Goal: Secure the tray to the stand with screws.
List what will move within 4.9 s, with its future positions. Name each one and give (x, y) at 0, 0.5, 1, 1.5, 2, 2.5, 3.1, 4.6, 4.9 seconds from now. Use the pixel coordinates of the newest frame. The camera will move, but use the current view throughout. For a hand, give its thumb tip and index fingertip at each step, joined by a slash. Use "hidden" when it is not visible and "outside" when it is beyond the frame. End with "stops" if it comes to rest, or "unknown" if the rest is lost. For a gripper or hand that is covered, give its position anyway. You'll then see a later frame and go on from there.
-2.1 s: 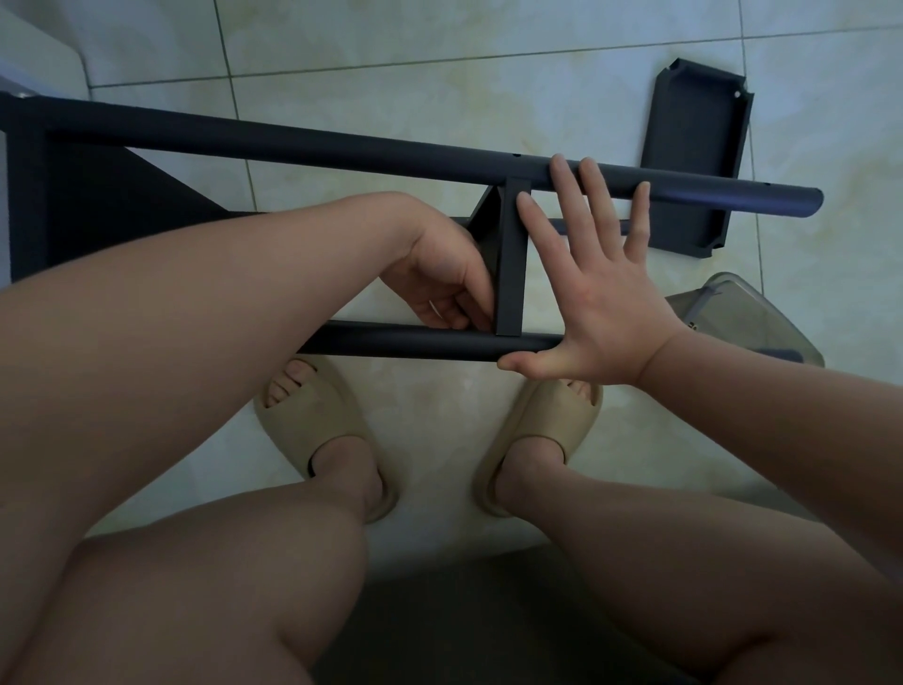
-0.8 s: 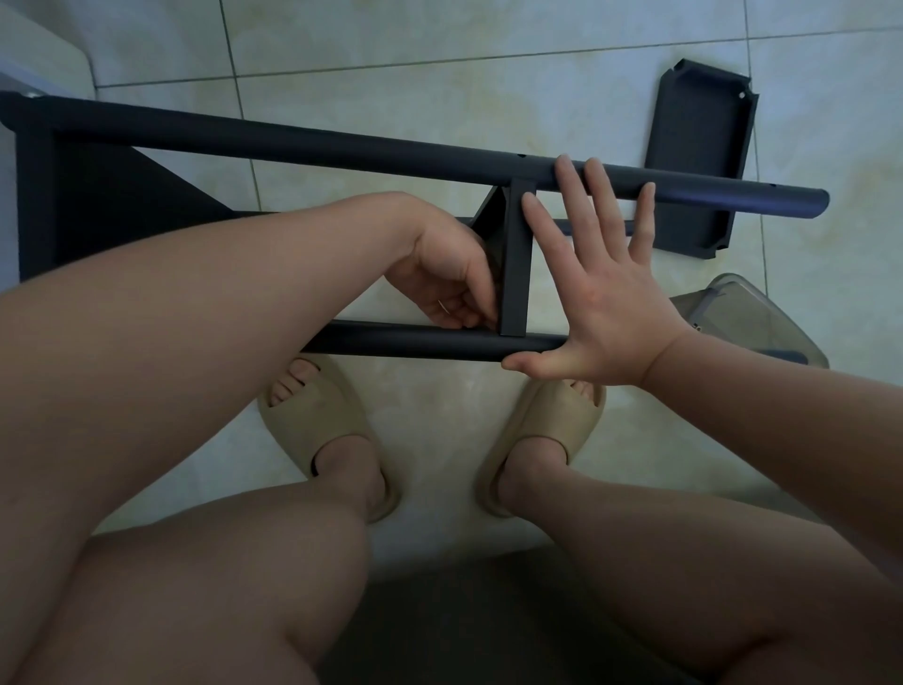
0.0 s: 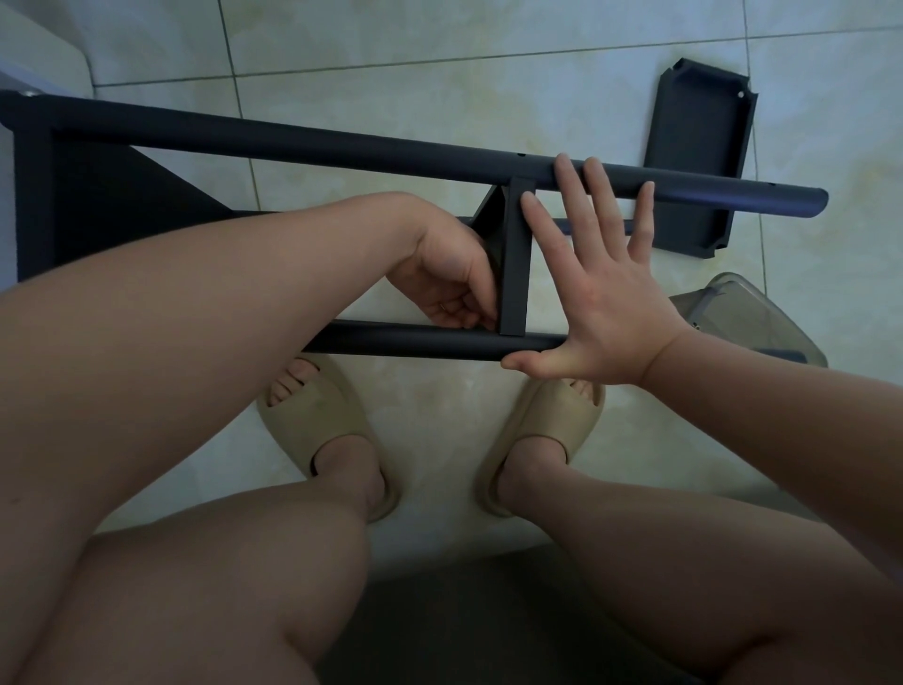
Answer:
black metal shelf stand: (508, 254) (500, 242) (481, 237) (485, 236) (465, 200) (453, 157) (445, 142) (443, 136) (440, 134)
left hand: (488, 322)/(504, 326) (486, 263)/(496, 266) (402, 314)/(394, 275) (360, 216)/(377, 207) (332, 13)/outside outside (452, 136)/(433, 153) (470, 175)/(440, 196) (561, 177)/(531, 140)
right hand: (496, 349)/(532, 195) (493, 335)/(523, 178) (495, 300)/(509, 162) (565, 289)/(583, 164) (514, 54)/outside (462, 6)/outside (496, 167)/(501, 106) (509, 243)/(511, 204) (631, 283)/(644, 206)

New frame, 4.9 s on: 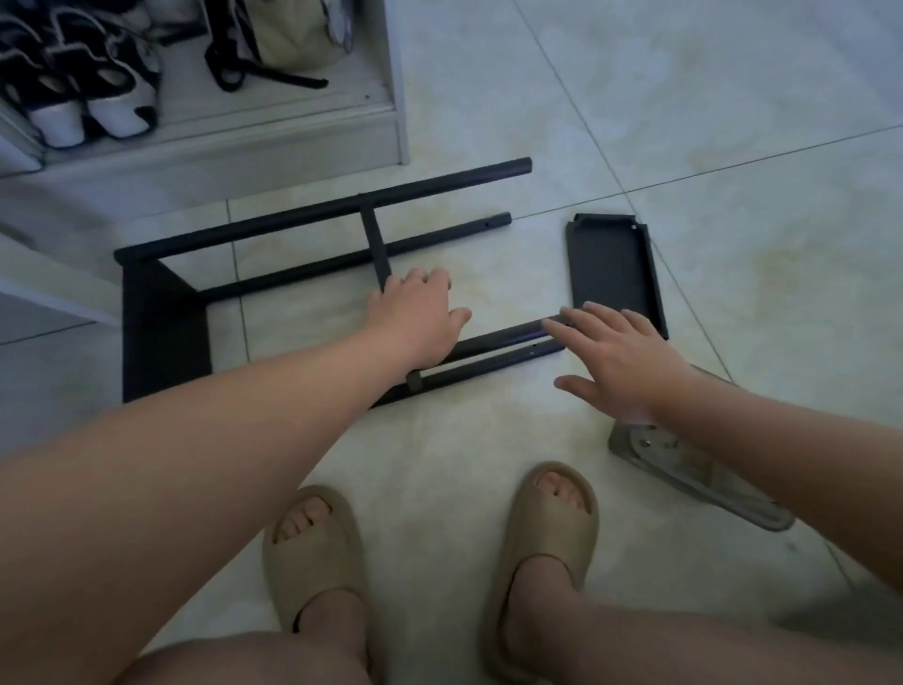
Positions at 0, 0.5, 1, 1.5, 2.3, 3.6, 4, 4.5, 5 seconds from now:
silver screw: hidden (697, 440) hidden hidden hidden (417, 373) (417, 377) (410, 375) hidden
left hand: (466, 303)/(442, 283) (651, 419)/(629, 397) (647, 417)/(638, 426) (650, 417)/(634, 427) (399, 337)/(399, 344) (410, 330)/(404, 362) stops
right hand: (553, 375)/(545, 313) (708, 457)/(695, 420) (694, 437)/(686, 422) (707, 443)/(698, 434) (486, 358)/(475, 362) (420, 388)/(428, 380) (421, 393)/(428, 387) (407, 384)/(415, 383) (412, 378)/(412, 379)

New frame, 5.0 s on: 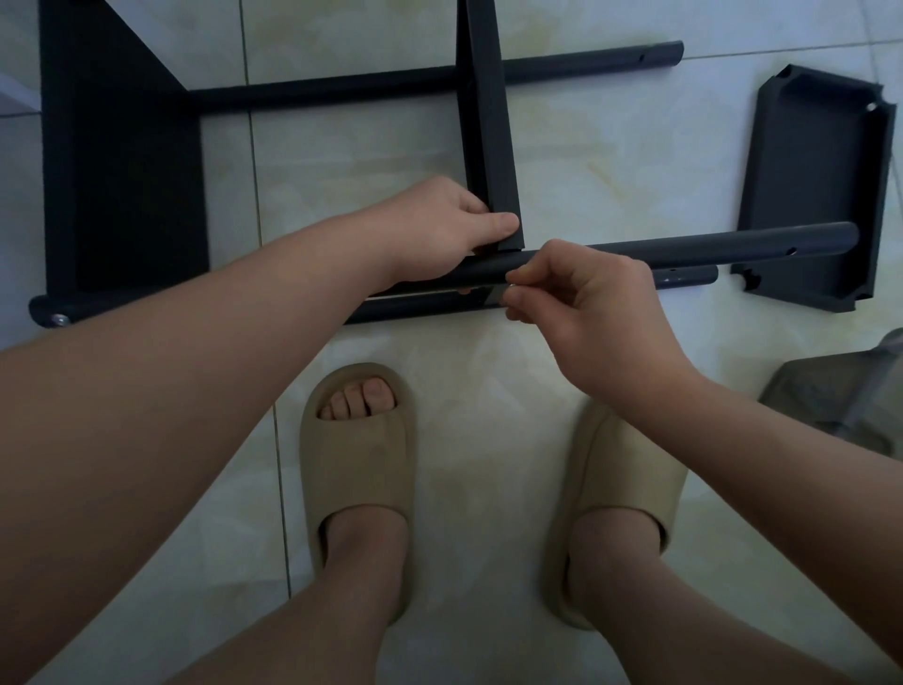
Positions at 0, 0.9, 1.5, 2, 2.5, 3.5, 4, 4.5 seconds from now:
black metal shelf stand: (487, 138) (483, 139) (482, 137) (481, 134) (482, 134) (475, 123) stops
left hand: (518, 218)/(493, 261) (510, 214)/(490, 248) (506, 213)/(488, 250) (505, 210)/(493, 243) (508, 213)/(486, 243) outside (868, 433)/(848, 367) (846, 420)/(819, 392)
right hand: (511, 292)/(513, 293) (504, 271)/(529, 279) (501, 266)/(529, 248) (503, 256)/(536, 241) (497, 254)/(535, 240) outside (896, 465)/(899, 405) (857, 423)/(846, 414)

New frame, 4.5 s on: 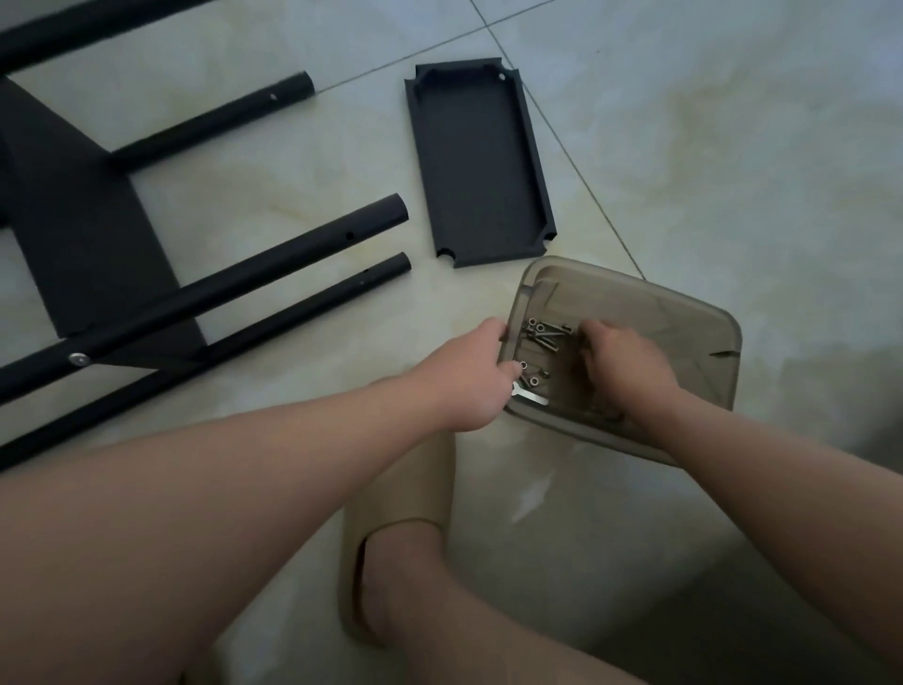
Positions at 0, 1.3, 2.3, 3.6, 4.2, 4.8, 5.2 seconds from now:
black metal shelf stand: (88, 233) (88, 233) (125, 275) (139, 270) stops
silver screw: (79, 359) (79, 359) hidden (86, 460) stops
left hand: (516, 359)/(507, 340) outside (103, 379)/(111, 423) (122, 396)/(139, 392) (142, 421)/(142, 419) (149, 419)/(155, 423) (144, 415)/(156, 416)
right hand: (587, 346)/(583, 340) (2, 297)/outside (72, 477)/(85, 305) (69, 468)/(59, 323) (78, 466)/(68, 324) stops

